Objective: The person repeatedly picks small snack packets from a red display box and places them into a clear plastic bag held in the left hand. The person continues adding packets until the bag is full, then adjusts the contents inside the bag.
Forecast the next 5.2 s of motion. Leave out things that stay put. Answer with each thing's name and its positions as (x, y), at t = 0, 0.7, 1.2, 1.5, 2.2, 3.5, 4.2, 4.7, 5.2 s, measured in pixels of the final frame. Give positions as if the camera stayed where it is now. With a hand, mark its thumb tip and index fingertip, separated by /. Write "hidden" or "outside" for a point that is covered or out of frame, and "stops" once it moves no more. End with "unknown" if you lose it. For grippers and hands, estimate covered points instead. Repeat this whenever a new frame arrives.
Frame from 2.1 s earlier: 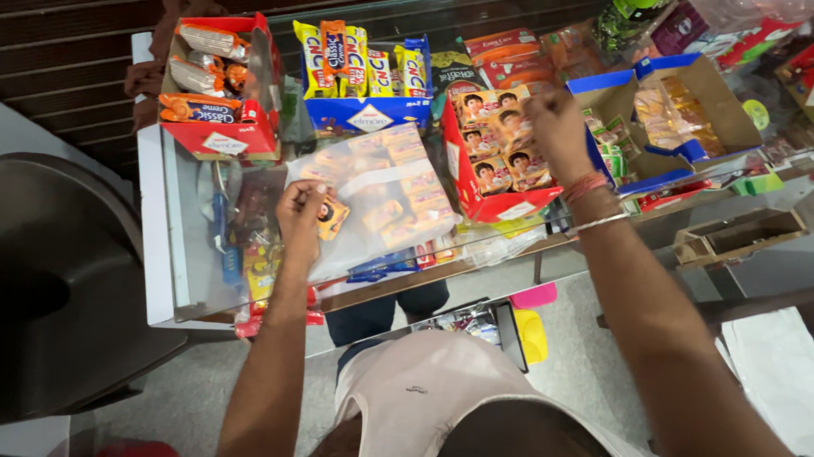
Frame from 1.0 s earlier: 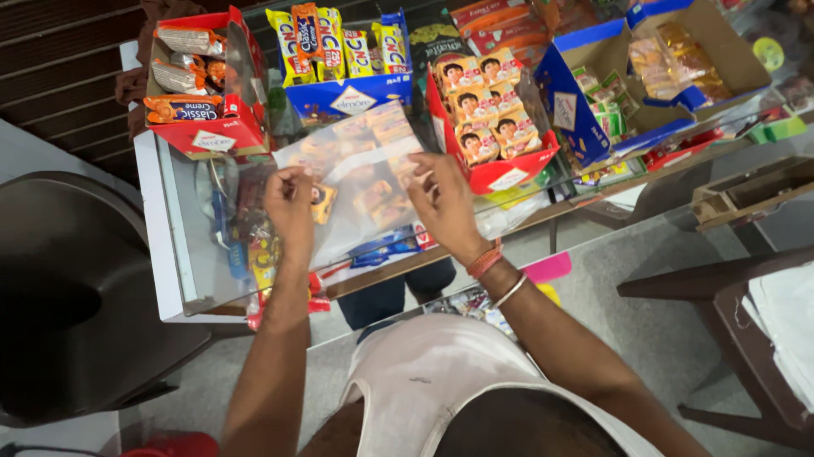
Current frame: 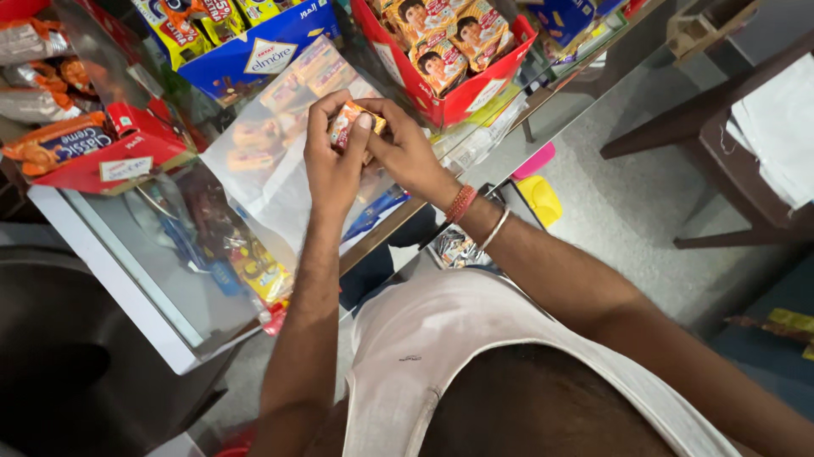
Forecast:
small orange biscuit packet: (356, 124) (359, 119) (366, 121) (371, 113) (364, 120) (462, 62) (493, 44) (483, 35) (457, 68)
left hand: (363, 118)/(345, 97) (363, 114)/(348, 96) (364, 116)/(351, 97) (372, 107)/(360, 87) (366, 113)/(352, 91) (351, 117)/(351, 97) (355, 118)/(355, 102) stops
right hand: (360, 129)/(355, 107) (361, 127)/(357, 105) (364, 130)/(358, 107) (370, 120)/(364, 102) (364, 122)/(359, 105) (431, 82)/(476, 34) (525, 30)/(510, 13) (487, 41)/(503, 9) (462, 34)/(477, 26)

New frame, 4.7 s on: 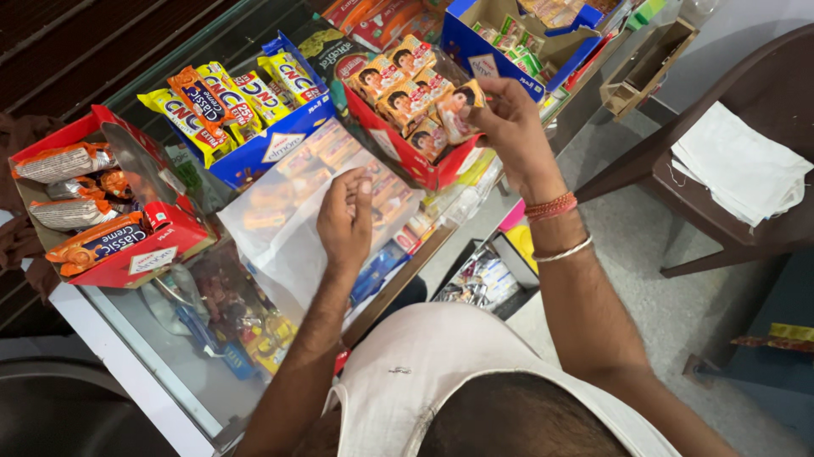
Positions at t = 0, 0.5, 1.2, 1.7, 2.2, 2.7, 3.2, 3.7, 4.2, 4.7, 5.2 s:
small orange biscuit packet: (460, 109) (442, 135) (440, 122) stops
left hand: (365, 184)/(361, 172) (367, 184)/(362, 172) (330, 186)/(329, 170) (219, 272)/(203, 259) (292, 247)/(284, 230) (336, 226)/(334, 206) (341, 230)/(337, 208) (344, 235)/(340, 212) (345, 235)/(339, 212) (342, 229)/(335, 204) (339, 230)/(330, 204)
right hand: (465, 113)/(472, 89) (442, 110)/(452, 102) (391, 159)/(396, 134) (342, 203)/(339, 160) (333, 203)/(334, 160) (337, 198)/(342, 155) (339, 198)/(345, 157) (342, 193)/(344, 154) stops

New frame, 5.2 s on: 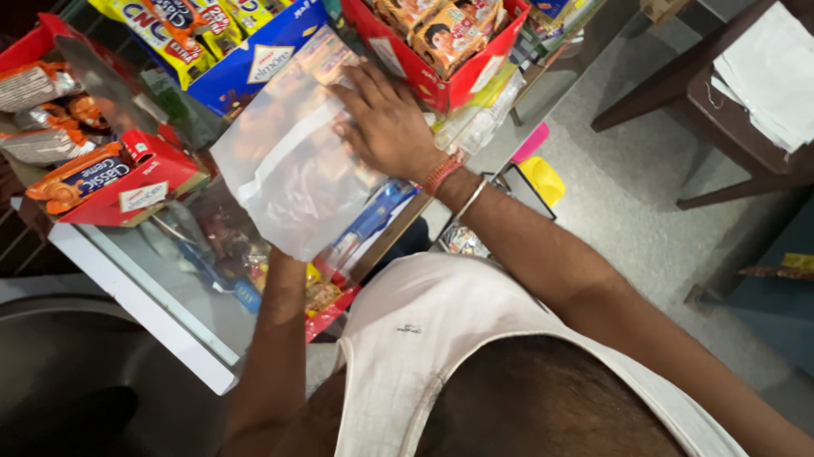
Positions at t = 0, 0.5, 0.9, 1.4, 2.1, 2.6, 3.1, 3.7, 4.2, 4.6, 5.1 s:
small orange biscuit packet: hidden hidden hidden (167, 148) (317, 109) (349, 108) (350, 122) outside outside outside outside
small orange biscuit packet: hidden hidden (245, 228) (163, 195) (290, 145) (302, 154) (315, 166) (321, 168) stops
clear plastic bag of biscuit packets: (303, 143) (296, 152) (294, 151) (288, 157) (262, 155) stops
left hand: (338, 173)/(326, 143) (337, 183)/(324, 152) (276, 223)/(252, 193) (179, 201)/(132, 171) (290, 156)/(278, 122) (296, 164)/(289, 128) (312, 177)/(303, 134) (316, 177)/(311, 139) stops
right hand: (338, 127)/(333, 86) (341, 126)/(334, 87) (340, 127)/(331, 86) (339, 131)/(331, 85) (335, 156)/(329, 88) (345, 136)/(350, 98) (360, 101)/(341, 106) (416, 23)/outside outside outside outside

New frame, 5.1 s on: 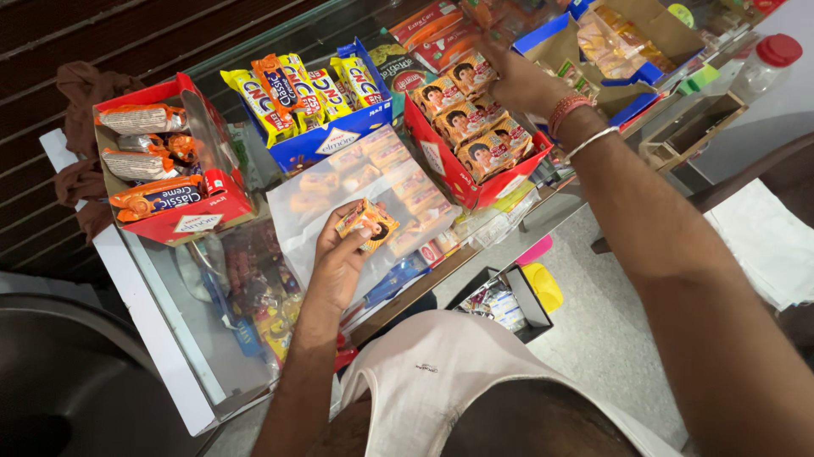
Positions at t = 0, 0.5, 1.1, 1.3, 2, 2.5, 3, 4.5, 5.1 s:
small orange biscuit packet: (368, 225) (366, 221) (387, 188) (389, 183) (397, 179) stops
small orange biscuit packet: hidden hidden hidden hidden hidden hidden hidden (283, 254) (313, 234)
clear plastic bag of biscuit packets: (360, 203) (360, 203) (360, 203) (360, 203) (391, 212) (393, 207) (392, 210) (389, 215) (395, 221)
left hand: (365, 230)/(364, 205) (362, 231)/(359, 196) (341, 230)/(325, 192) (260, 226)/(245, 208) (337, 218)/(326, 203) (338, 228)/(324, 212) (339, 239)/(321, 221) (312, 246)/(287, 221) (341, 221)/(285, 197)
right hand: (495, 87)/(476, 40) (424, 144)/(423, 107) (377, 214)/(390, 168) (380, 206)/(397, 164) (385, 199)/(409, 159) stops

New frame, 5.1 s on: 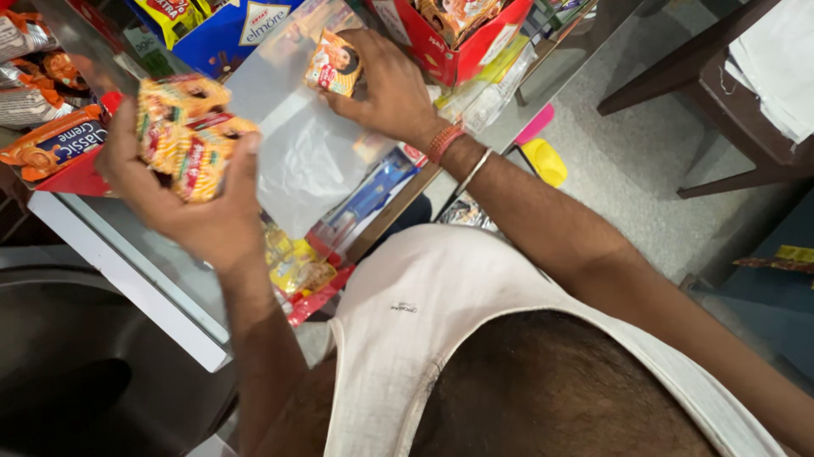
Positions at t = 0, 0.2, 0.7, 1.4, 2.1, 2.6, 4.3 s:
small orange biscuit packet: (333, 63) (334, 63) (336, 62) (342, 56) outside hidden outside
small orange biscuit packet: (210, 157) (258, 123) (282, 132) (283, 129) (284, 127) (285, 128) (278, 130)
small orange biscuit packet: (178, 104) (239, 73) (275, 101) (275, 97) (275, 95) (276, 98) (270, 100)
clear plastic bag of biscuit packets: (312, 121) (316, 117) (322, 95) stops
left hand: (249, 134)/(139, 112) (287, 111)/(203, 81) (294, 115)/(257, 100) (296, 113)/(255, 100) (298, 112)/(257, 100) (298, 114)/(255, 101) (293, 118)/(248, 105)
right hand: (329, 96)/(342, 34) (328, 97)/(341, 34) (329, 98)/(344, 34) (330, 91)/(346, 27) outside outside outside

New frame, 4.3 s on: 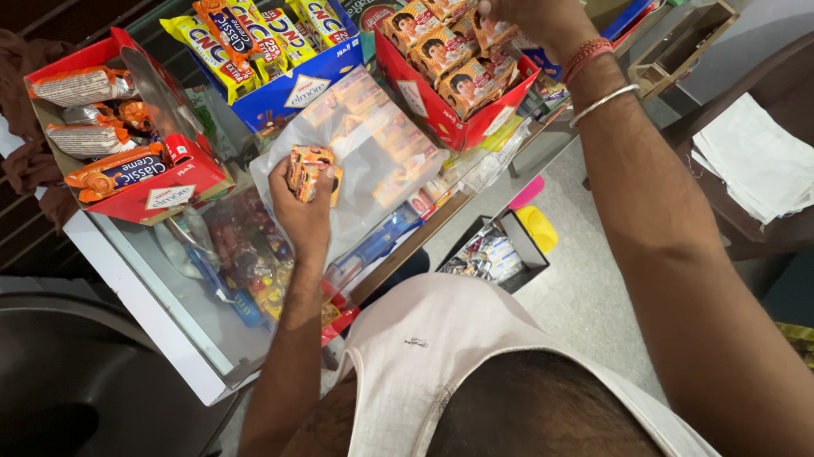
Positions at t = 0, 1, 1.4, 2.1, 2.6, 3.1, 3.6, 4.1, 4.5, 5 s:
small orange biscuit packet: (314, 182) (315, 184) (318, 186) (322, 191) (323, 186) (322, 185) (327, 191) stops
small orange biscuit packet: (312, 156) (314, 159) (318, 162) (325, 164) (325, 161) (328, 160) (336, 164) (346, 171) (349, 169) (363, 139)
left hand: (330, 172)/(291, 159) (329, 174)/(294, 161) (332, 176)/(301, 164) (319, 178)/(309, 168) (317, 174)/(311, 165) (305, 174)/(317, 164) (303, 176)/(310, 177) (306, 179)/(313, 189) stops
right hand: (495, 13)/(505, 16) (406, 68)/(423, 63) (344, 174)/(344, 140) (342, 206)/(339, 154) (343, 210)/(337, 152) (345, 218)/(333, 148) (353, 212)/(337, 147) (357, 205)/(342, 147) (354, 196)/(342, 151) (367, 153)/(365, 123)

